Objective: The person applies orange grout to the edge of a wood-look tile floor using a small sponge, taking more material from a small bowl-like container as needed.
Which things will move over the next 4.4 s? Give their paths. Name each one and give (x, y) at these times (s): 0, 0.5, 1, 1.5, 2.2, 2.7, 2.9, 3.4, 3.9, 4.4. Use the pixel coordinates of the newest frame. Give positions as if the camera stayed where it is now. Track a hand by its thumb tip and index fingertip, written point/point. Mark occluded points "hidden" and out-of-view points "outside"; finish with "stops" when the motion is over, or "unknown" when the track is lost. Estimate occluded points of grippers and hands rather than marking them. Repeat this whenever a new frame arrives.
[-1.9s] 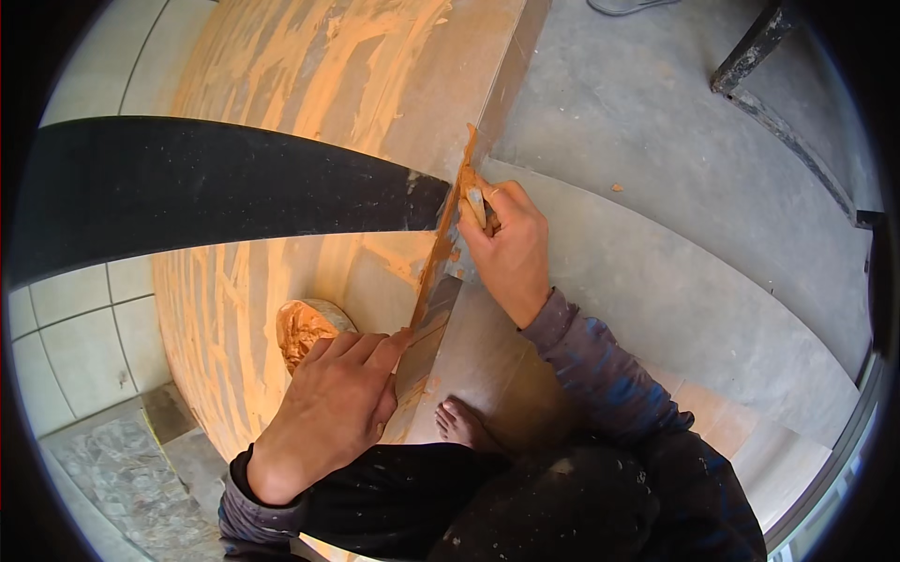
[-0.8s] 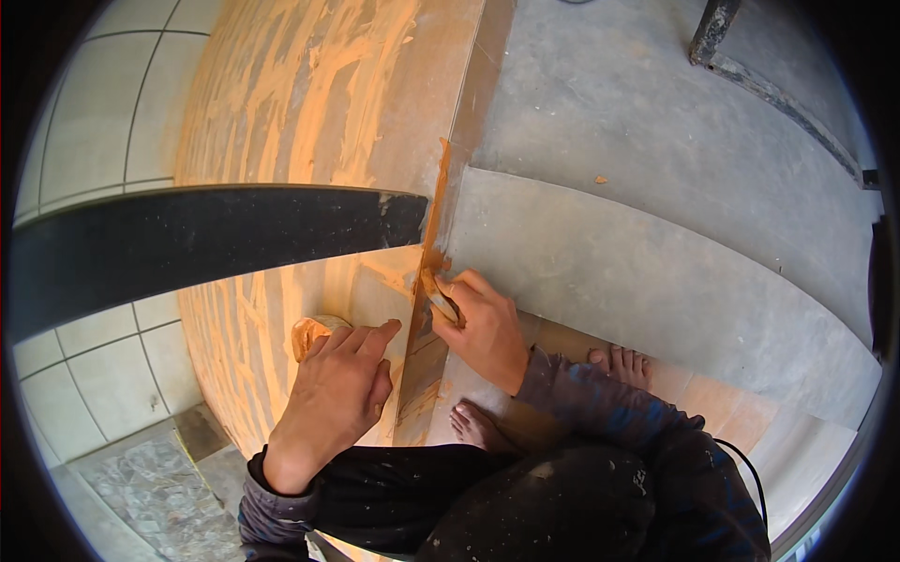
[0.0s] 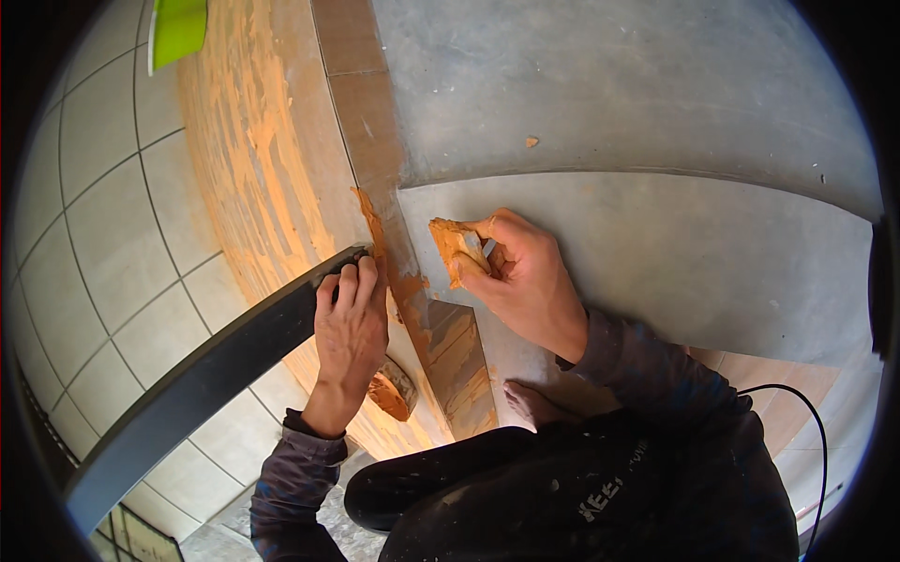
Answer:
left hand: (370, 300)/(376, 256) (395, 348)/(398, 318) (375, 331)/(382, 294) (384, 360)/(395, 322) (341, 245)/(364, 192) (353, 279)/(365, 244) (364, 296)/(378, 265) (367, 276)/(366, 224) (359, 251)/(359, 199) (374, 292)/(376, 253)

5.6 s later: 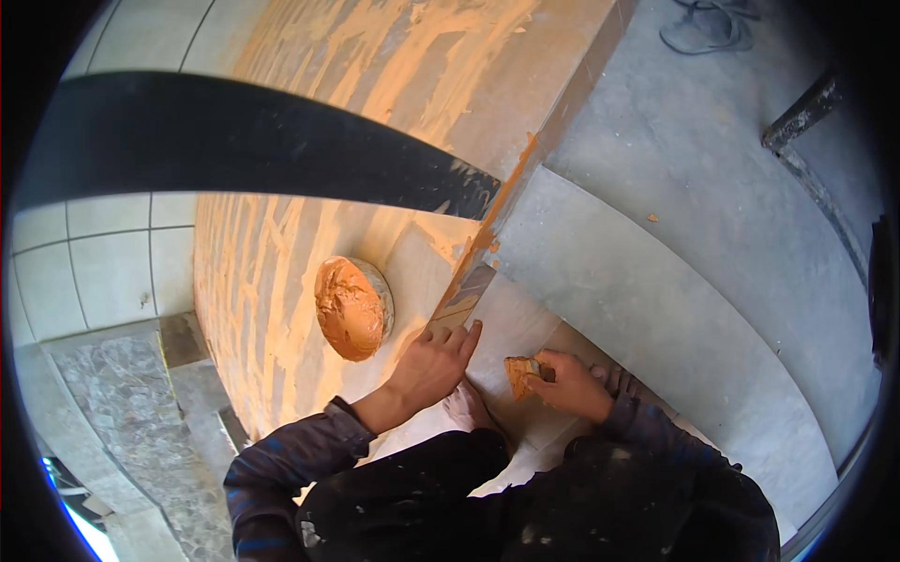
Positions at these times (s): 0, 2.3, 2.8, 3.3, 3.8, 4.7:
small grout-covered spreader with a wooden handle: (523, 374) (759, 504) (790, 434) (789, 427) (784, 441) (771, 534)
right hand: (528, 379)/(532, 372) (746, 506)/(748, 498) (780, 457)/(782, 449) (786, 437)/(785, 433) (776, 452)/(776, 447) (765, 548)/(769, 541)

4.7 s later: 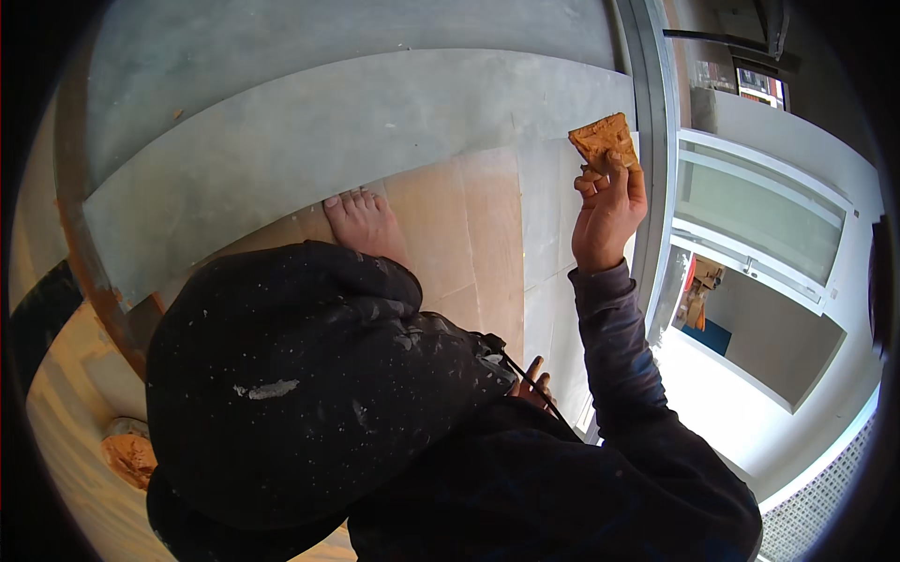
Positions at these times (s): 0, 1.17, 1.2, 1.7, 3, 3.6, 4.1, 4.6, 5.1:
small grout-covered spreader with a wooden handle: (605, 145) (566, 28) (559, 30) (540, 10) (491, 9) (489, 13) (491, 17) (345, 18) (102, 403)
left hand: (263, 323)/(247, 330) (258, 328)/(246, 333) (257, 331)/(245, 335) (254, 338)/(246, 339) (245, 351)/(242, 354) (249, 342)/(244, 343) (251, 342)/(245, 344) (339, 394)/(322, 399) (216, 498)/(213, 494)
right hand: (617, 157)/(611, 151) (578, 35)/(574, 33) (572, 36)/(568, 33) (555, 15)/(545, 12) (511, 16)/(502, 12) (511, 22)/(502, 16) (512, 24)/(502, 19) (364, 10)/(351, 12) (99, 401)/(89, 390)

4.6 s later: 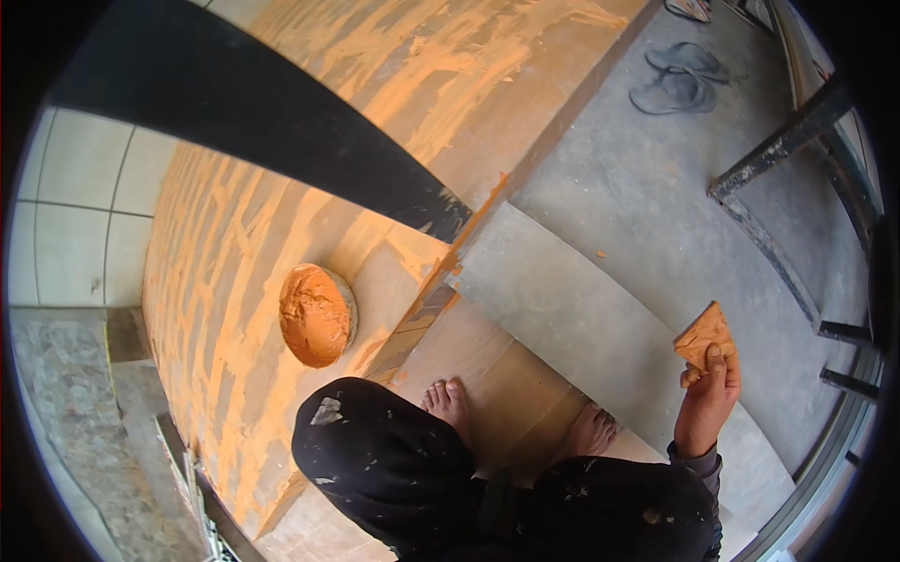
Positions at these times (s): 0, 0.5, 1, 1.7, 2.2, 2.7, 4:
small grout-covered spreader with a wooden handle: (705, 339) (382, 334) (275, 317) (290, 345) (540, 202) (559, 102) (598, 66)
left hand: (409, 477)/(395, 463) (273, 400)/(271, 393) (280, 368)/(276, 352) (276, 374)/(272, 360) (246, 373)/(229, 366) (245, 383)/(232, 379) (236, 385)/(224, 385)
right hand: (716, 348)/(709, 337) (390, 339)/(386, 317) (284, 317)/(280, 308) (292, 336)/(294, 320) (546, 204)/(542, 195) (558, 116)/(568, 102) (586, 76)/(599, 71)

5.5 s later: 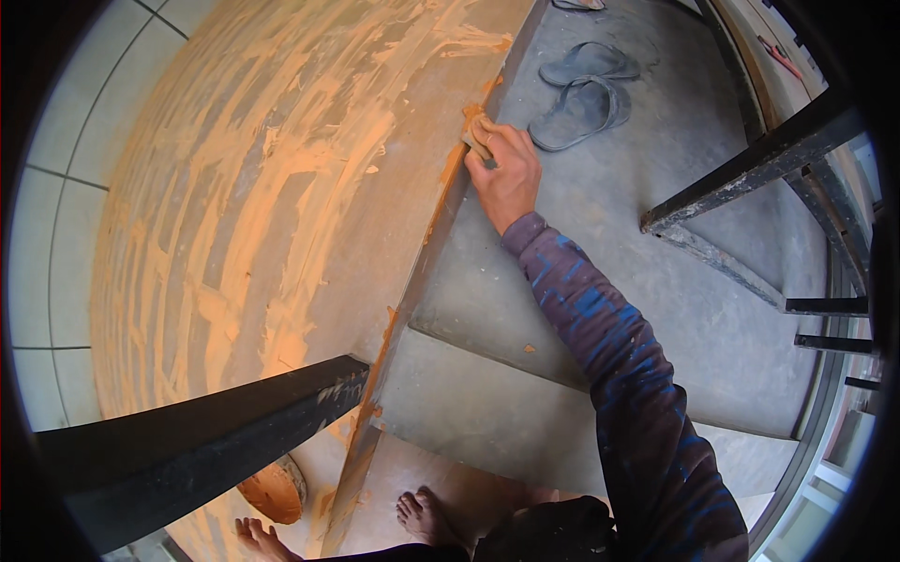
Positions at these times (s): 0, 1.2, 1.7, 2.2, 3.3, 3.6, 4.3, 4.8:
small grout-covered spreader with a wooden handle: (477, 131) (497, 106) (490, 141) (450, 174) (500, 148) (483, 105) (476, 133) (453, 181)
right hand: (476, 150)/(480, 125) (500, 126)/(508, 110) (484, 168)/(489, 146) (475, 173)/(463, 162) (496, 148)/(506, 148) (487, 112)/(495, 107) (472, 155)/(479, 142) (458, 207)/(454, 180)

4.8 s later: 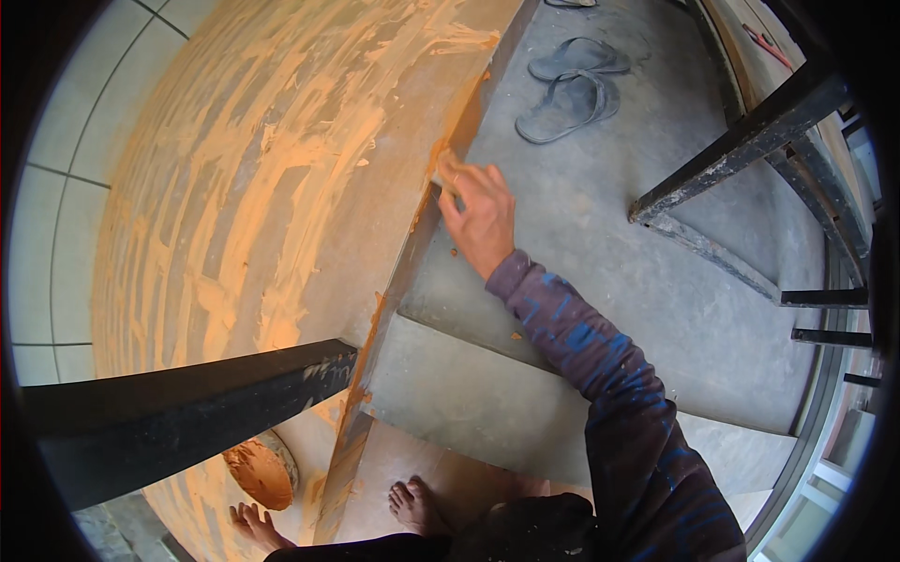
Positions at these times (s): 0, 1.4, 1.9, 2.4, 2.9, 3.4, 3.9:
small grout-covered spreader with a wooden handle: (444, 167) (494, 117) (444, 209) (467, 124) (443, 217) (459, 198) (448, 207)
right hand: (450, 193)/(446, 166) (494, 131)/(500, 114) (449, 234)/(452, 205) (478, 142)/(469, 119) (438, 247)/(441, 234) (450, 223)/(459, 211) (443, 208)/(450, 202)

